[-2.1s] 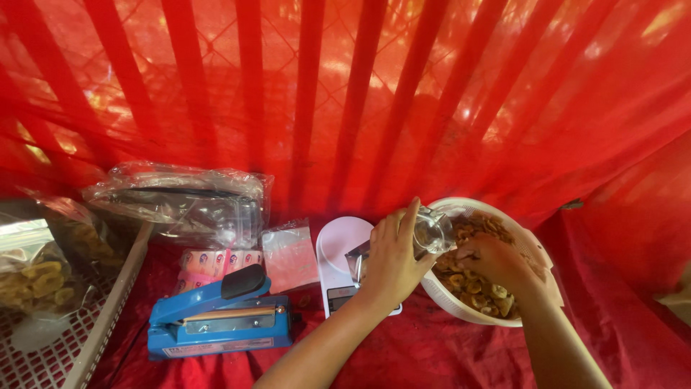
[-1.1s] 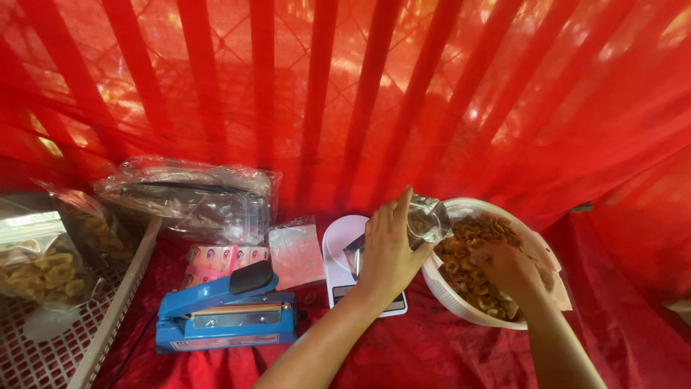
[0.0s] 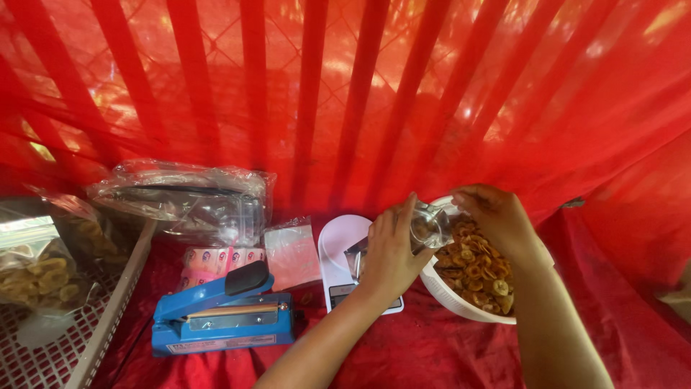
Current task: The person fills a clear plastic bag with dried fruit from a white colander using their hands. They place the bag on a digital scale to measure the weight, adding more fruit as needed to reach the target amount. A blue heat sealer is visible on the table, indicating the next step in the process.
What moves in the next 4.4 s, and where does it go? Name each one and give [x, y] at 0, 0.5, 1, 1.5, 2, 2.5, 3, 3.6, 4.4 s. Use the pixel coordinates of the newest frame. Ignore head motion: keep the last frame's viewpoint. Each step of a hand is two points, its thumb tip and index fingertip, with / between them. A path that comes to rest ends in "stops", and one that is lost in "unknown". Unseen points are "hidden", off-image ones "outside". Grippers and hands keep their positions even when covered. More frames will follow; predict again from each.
clear plastic pouch: [419, 233] [405, 220] [411, 225] [405, 222] [409, 225] stops
left hand: [431, 253]/[411, 193] [421, 238]/[391, 182] [427, 242]/[399, 185] [421, 237]/[392, 182] [422, 240]/[394, 185] [423, 243]/[397, 186] [427, 245]/[402, 187] [429, 246]/[406, 189] [425, 242]/[400, 185]
right hand: [460, 202]/[455, 196] [457, 236]/[458, 232] [451, 192]/[450, 192] [446, 218]/[443, 224] [476, 200]/[464, 198] [474, 225]/[475, 225] [473, 238]/[476, 236] [462, 198]/[458, 190] [494, 247]/[483, 232]

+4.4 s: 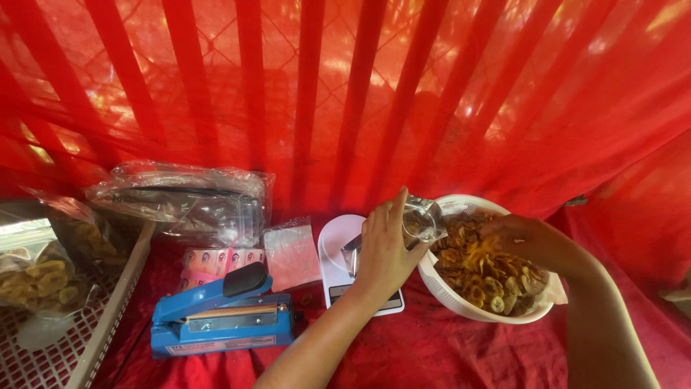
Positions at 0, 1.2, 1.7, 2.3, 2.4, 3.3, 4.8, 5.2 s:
clear plastic pouch: [413, 228] [417, 234] [419, 236] [421, 239] [421, 240] [424, 240] [424, 244] [424, 249]
left hand: [428, 245]/[401, 188] [431, 251]/[409, 194] [435, 254]/[413, 196] [434, 256]/[417, 199] [434, 255]/[415, 198] [435, 258]/[419, 200] [439, 261]/[425, 205] [445, 266]/[457, 218]
right hand: [497, 249]/[486, 234] [452, 268]/[459, 265] [484, 234]/[481, 229] [478, 211]/[475, 204] [467, 214]/[463, 205] [467, 213]/[458, 208] [462, 247]/[452, 230] [472, 225]/[462, 213]

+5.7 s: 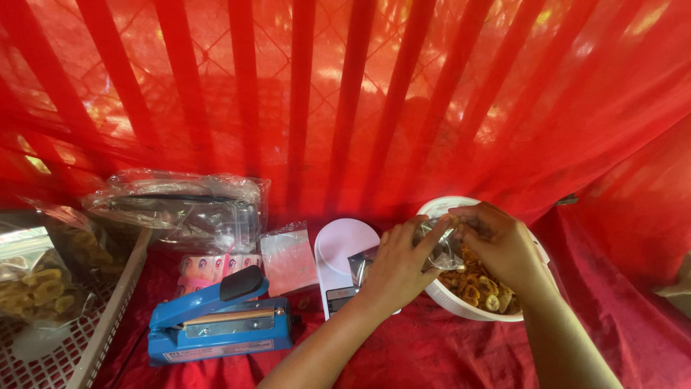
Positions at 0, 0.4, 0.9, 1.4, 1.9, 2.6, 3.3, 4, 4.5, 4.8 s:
clear plastic pouch: [419, 250] [420, 250] [423, 242] [411, 232] [415, 240] [416, 246] [400, 223] [412, 236] [418, 241] [418, 242]
dried banana slice: hidden hidden hidden hidden [478, 226] [437, 228] hidden hidden hidden hidden
left hand: [440, 273]/[447, 217] [441, 273]/[445, 216] [439, 263]/[425, 202] [425, 250]/[408, 189] [434, 257]/[416, 198] [438, 262]/[419, 204] [415, 242]/[392, 183] [425, 256]/[410, 197] [434, 259]/[418, 203] [435, 261]/[418, 203]
right hand: [460, 229]/[455, 212] [467, 227]/[459, 209] [503, 221]/[500, 210] [440, 269]/[439, 262] [480, 221]/[484, 218] [443, 223]/[440, 219] [509, 288]/[507, 277] [482, 249]/[481, 247] [448, 216]/[444, 217] [450, 217]/[441, 203]

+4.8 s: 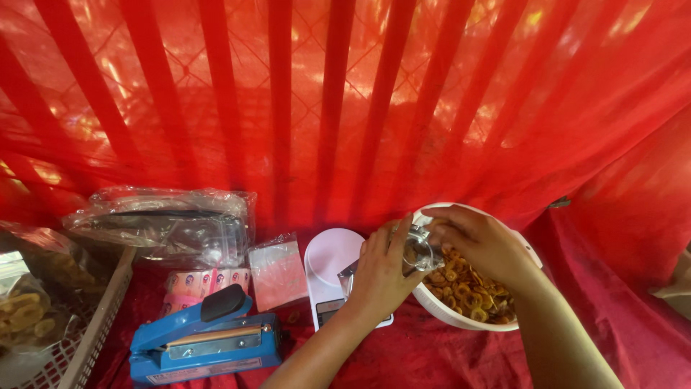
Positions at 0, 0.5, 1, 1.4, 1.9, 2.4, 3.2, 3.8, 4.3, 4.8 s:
clear plastic pouch: [408, 254] [404, 250] [403, 246] [406, 256] [384, 230] [380, 203] [374, 205] [360, 238] [362, 235] [356, 231]
left hand: [426, 273]/[407, 214] [419, 269]/[399, 207] [418, 265]/[397, 204] [425, 272]/[406, 213] [406, 243]/[363, 192] [328, 230]/[347, 240] [346, 249]/[357, 237] [360, 250]/[320, 207] [368, 250]/[337, 207] [347, 205]/[297, 173]
right hand: [440, 228]/[431, 213] [490, 274]/[487, 268] [484, 314]/[489, 308] [471, 242]/[473, 240] [402, 246]/[395, 236] [413, 187]/[410, 180] [411, 180]/[411, 175] [390, 223]/[377, 207] [408, 224]/[401, 186] [462, 254]/[471, 232]

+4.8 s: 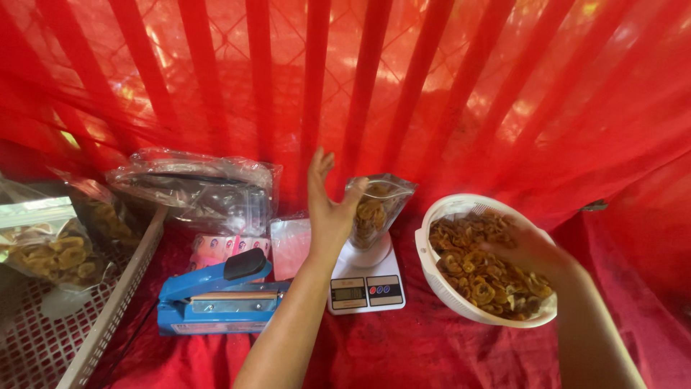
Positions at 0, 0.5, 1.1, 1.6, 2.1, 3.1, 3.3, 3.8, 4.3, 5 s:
left hand: [366, 184]/[321, 150] [348, 174]/[323, 151] [336, 176]/[320, 156] [331, 176]/[318, 156] [339, 176]/[318, 156] [328, 177]/[311, 156] [326, 176]/[310, 157] [337, 182]/[324, 162] [347, 184]/[341, 165] [342, 179]/[336, 161]
right hand: [479, 247]/[493, 227] [483, 245]/[487, 231] [477, 231]/[486, 226] [469, 225]/[469, 221] [475, 236]/[467, 230] [500, 261]/[486, 248] [499, 258]/[491, 252] [484, 234]/[482, 232] [416, 182]/[415, 169] [494, 249]/[490, 238]

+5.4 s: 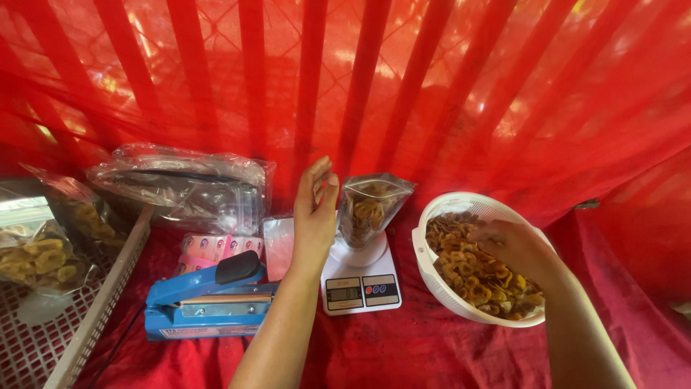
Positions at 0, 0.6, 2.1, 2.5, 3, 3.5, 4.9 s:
right hand: [477, 244]/[473, 234] [455, 192]/[452, 184] [486, 225]/[481, 224] [439, 168]/[434, 157] [490, 247]/[498, 227] [478, 247]/[482, 220] [459, 181]/[454, 171]

